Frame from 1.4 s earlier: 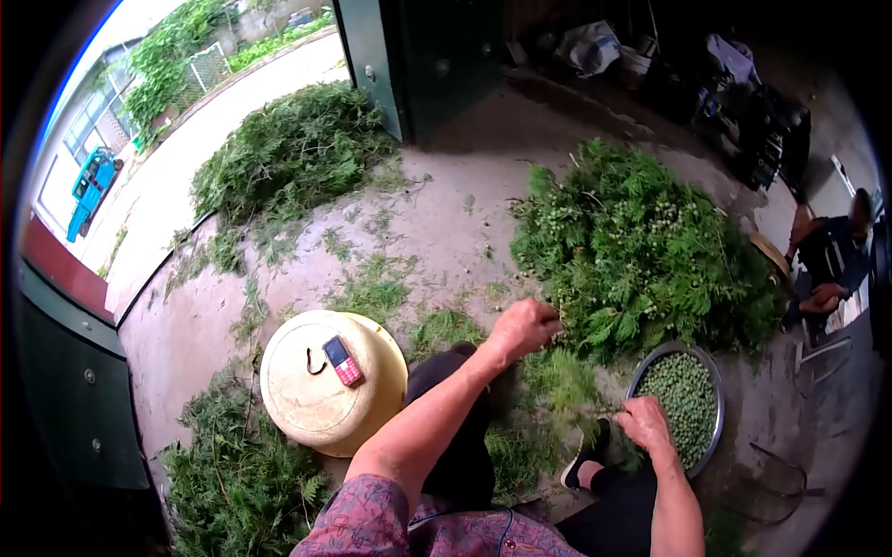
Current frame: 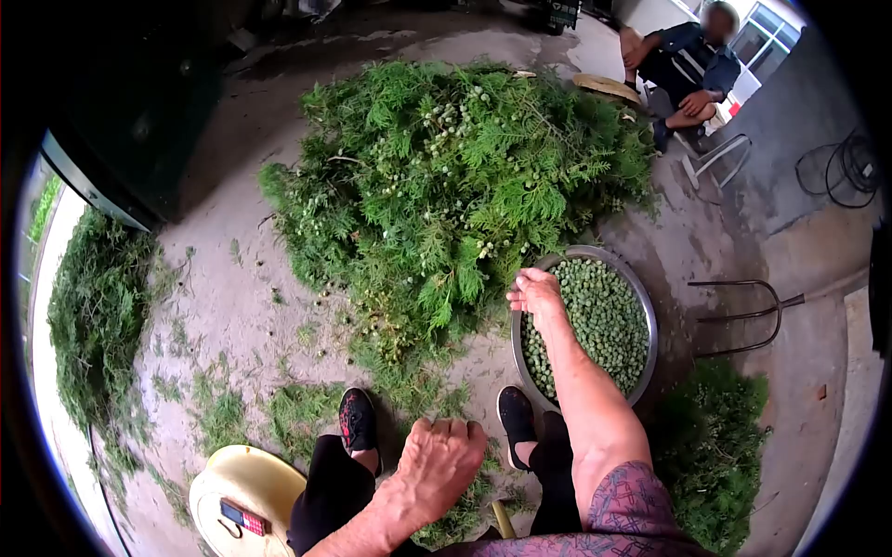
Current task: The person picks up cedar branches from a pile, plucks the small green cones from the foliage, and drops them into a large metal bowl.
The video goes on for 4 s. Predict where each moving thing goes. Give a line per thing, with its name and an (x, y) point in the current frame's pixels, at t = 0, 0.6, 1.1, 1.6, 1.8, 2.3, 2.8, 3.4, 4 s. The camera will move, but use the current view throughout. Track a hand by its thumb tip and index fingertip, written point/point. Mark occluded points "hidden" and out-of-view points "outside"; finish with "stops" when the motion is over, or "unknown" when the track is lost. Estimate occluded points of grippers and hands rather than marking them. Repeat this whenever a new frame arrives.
long leafy cedar branch: (523, 203) (515, 191) (492, 222) (481, 229) (475, 242) (426, 285) (369, 327) (415, 328) (410, 345)
left hand: (458, 450)/(469, 434) (458, 448)/(466, 424) (470, 442)/(477, 418) (464, 430)/(472, 408) (448, 404)/(442, 395) (346, 374)/(357, 359) (313, 339)/(322, 334) (406, 363)/(403, 345) (427, 376)/(423, 362)
right hand: (518, 276)/(516, 272) (547, 192)/(554, 191) (447, 269)/(451, 264) (483, 262)/(493, 257) (488, 260)/(488, 265) (456, 315)/(456, 324) (417, 375)/(418, 383) (470, 336)/(463, 315) (464, 327)/(451, 315)

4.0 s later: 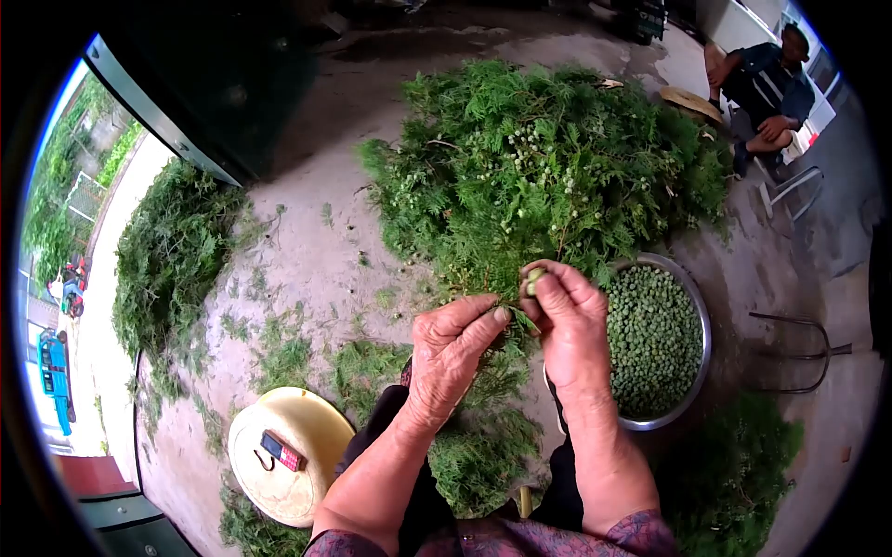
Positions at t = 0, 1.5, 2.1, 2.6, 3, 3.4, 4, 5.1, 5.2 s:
long leafy cedar branch: (495, 285) (377, 296) (385, 284) (483, 294) (490, 299) (521, 332) (541, 332) (401, 343) (394, 341)
left hand: (502, 314)/(501, 305) (395, 277)/(385, 262) (363, 268)/(374, 262) (477, 326)/(477, 333) (483, 318)/(480, 318) (517, 352)/(488, 357) (533, 340)/(518, 349) (289, 273)/(299, 294) (278, 276)/(288, 296)
right hand: (538, 278)/(529, 269) (431, 367)/(431, 359) (439, 372)/(456, 361) (498, 304)/(487, 307) (503, 301)/(497, 293) (538, 300)/(521, 281) (545, 334)/(550, 312) (532, 401)/(535, 360) (527, 397)/(526, 364)

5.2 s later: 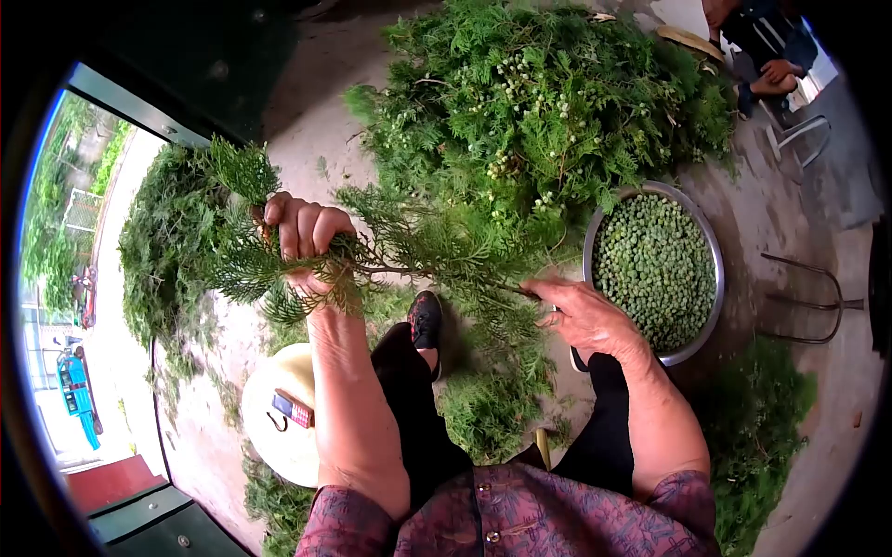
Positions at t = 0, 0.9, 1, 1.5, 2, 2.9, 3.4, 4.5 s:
long leafy cedar branch: (379, 258) (424, 148) (376, 155) (321, 174) (476, 312) hidden hidden hidden
left hand: (256, 204)/(265, 220) (495, 229)/(500, 231) (442, 199)/(442, 193) (318, 185)/(352, 186) (469, 357)/(471, 349) (382, 281)/(378, 276) (369, 203)/(383, 197) (414, 219)/(421, 209)
right hand: (531, 318)/(528, 283) (512, 259)/(506, 269) (500, 273)/(501, 286) (502, 289)/(498, 294) (581, 307)/(586, 298) (452, 255)/(450, 250) (565, 244)/(564, 238) (495, 271)/(498, 271)

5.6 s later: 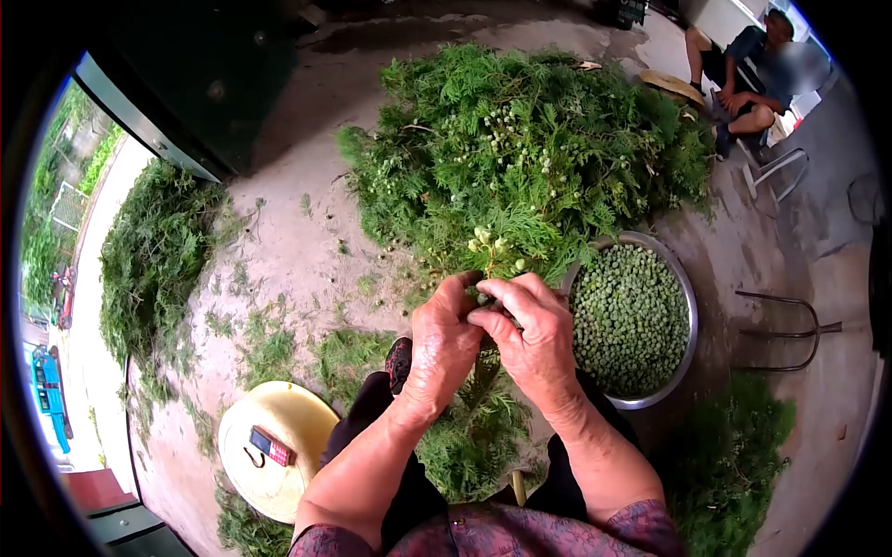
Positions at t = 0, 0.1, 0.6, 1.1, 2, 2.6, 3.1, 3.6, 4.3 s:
handful of small green cones: (488, 244) (495, 246) (471, 235) (492, 253) (460, 247) (467, 259) (466, 259) (470, 259) (505, 274)
left hand: (480, 308)/(474, 279) (481, 308)/(478, 276) (486, 302)/(479, 277) (485, 298)/(490, 285) (478, 279)/(471, 301) (495, 285)/(500, 287) (489, 286)/(491, 296) (496, 284)/(493, 299) (515, 308)/(514, 302)
right hand: (483, 310)/(492, 286) (479, 312)/(487, 286) (557, 267)/(554, 258) (510, 292)/(503, 277) (591, 258)/(588, 248) (512, 284)/(514, 258) (527, 283)/(518, 267) (565, 258)/(556, 249) (512, 283)/(521, 263)

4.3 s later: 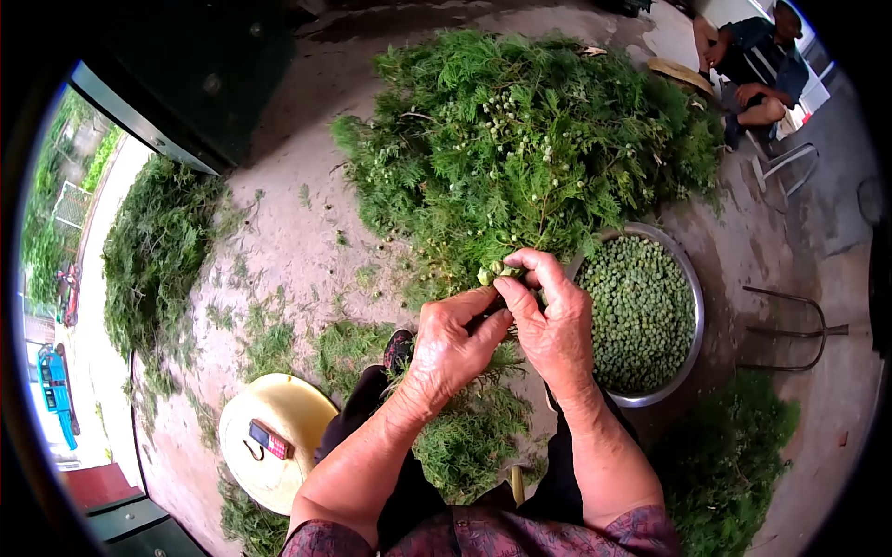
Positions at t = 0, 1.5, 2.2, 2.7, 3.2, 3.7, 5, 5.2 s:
forked cedar branch with yellowish cones: (467, 313) (464, 328) (478, 347) (511, 351) (508, 353) (470, 349) (425, 288) (434, 295)
handful of small green cones: (495, 273) (519, 295) hidden hidden hidden hidden hidden hidden
left hand: (505, 310)/(505, 302) (502, 307)/(490, 327) (521, 332)/(514, 336) (501, 302)/(501, 308) (490, 296)/(488, 300) (409, 315)/(432, 331) (454, 317)/(442, 292) (440, 316)/(442, 293)
right hand: (501, 284)/(512, 262) (507, 305)/(517, 287) (526, 316)/(524, 315) (705, 291)/(695, 291) (629, 301)/(620, 303) (497, 336)/(473, 351) (463, 354)/(466, 298) (472, 341)/(455, 302)

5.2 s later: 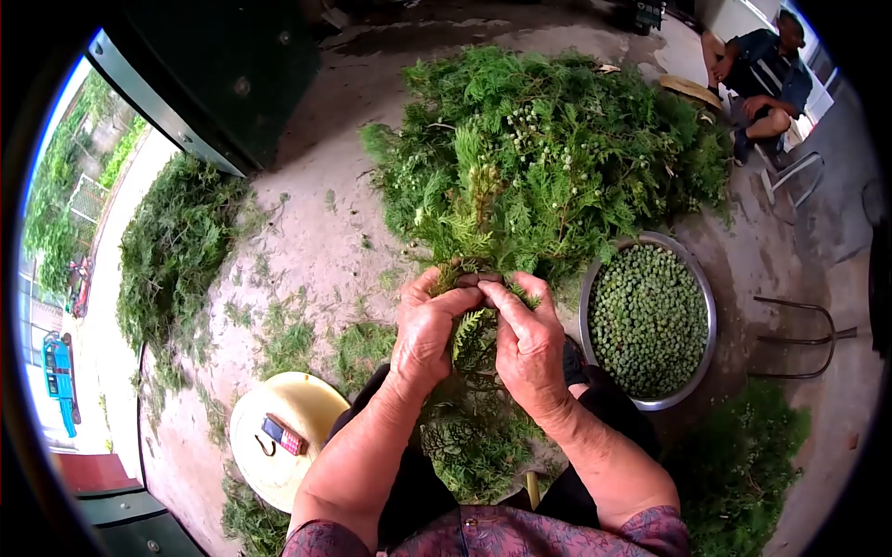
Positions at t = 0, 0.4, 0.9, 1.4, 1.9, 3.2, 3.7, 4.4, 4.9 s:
forked cedar branch with yellowish cones: (474, 272) (467, 317) (445, 339) (470, 315) (468, 271) (474, 268) (493, 271) (487, 286) (474, 281)
left hand: (478, 290)/(480, 271) (461, 275)/(477, 270) (455, 277)/(488, 293) (379, 257)/(372, 241) (489, 282)/(475, 273) (480, 284)/(480, 271) (491, 285)/(495, 282) (502, 303)/(503, 299) (492, 300)/(495, 296)
right hand: (507, 318)/(494, 277) (501, 309)/(492, 301) (481, 331)/(494, 328) (501, 345)/(499, 332) (501, 334)/(498, 306) (524, 271)/(525, 243) (516, 282)/(519, 271) (523, 283)/(526, 261) (527, 300)/(527, 275)

